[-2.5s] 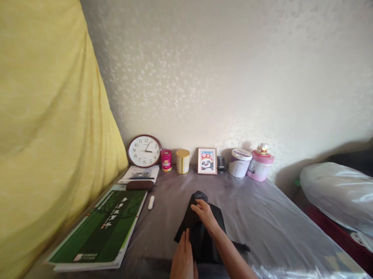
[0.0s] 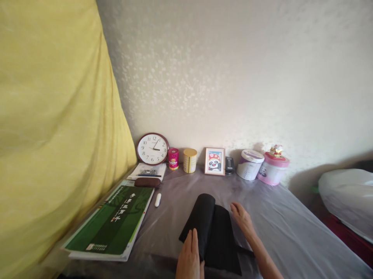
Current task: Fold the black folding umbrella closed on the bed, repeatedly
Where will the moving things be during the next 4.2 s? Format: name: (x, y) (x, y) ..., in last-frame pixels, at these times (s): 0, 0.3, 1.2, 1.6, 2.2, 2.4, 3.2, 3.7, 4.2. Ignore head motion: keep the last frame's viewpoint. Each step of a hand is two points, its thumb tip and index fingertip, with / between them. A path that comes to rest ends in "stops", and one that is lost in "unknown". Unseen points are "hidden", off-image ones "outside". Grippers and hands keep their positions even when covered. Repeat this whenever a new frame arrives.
black folding umbrella: (205, 230) (206, 232) (206, 231) (204, 230) (199, 230) stops
left hand: (197, 265)/(194, 231) (196, 270)/(194, 230) (192, 271)/(192, 232) (194, 270)/(193, 236) (188, 260)/(185, 238) (192, 257)/(193, 235) (189, 264)/(190, 231) (188, 259)/(187, 228) (189, 257)/(185, 227)
right hand: (231, 206)/(229, 205) (233, 219)/(229, 221) (217, 204)/(215, 209) (201, 201)/(203, 197) (191, 205)/(190, 203) (190, 207)/(187, 210) (193, 206)/(187, 206) (210, 211)/(207, 205) (216, 231)/(211, 222)

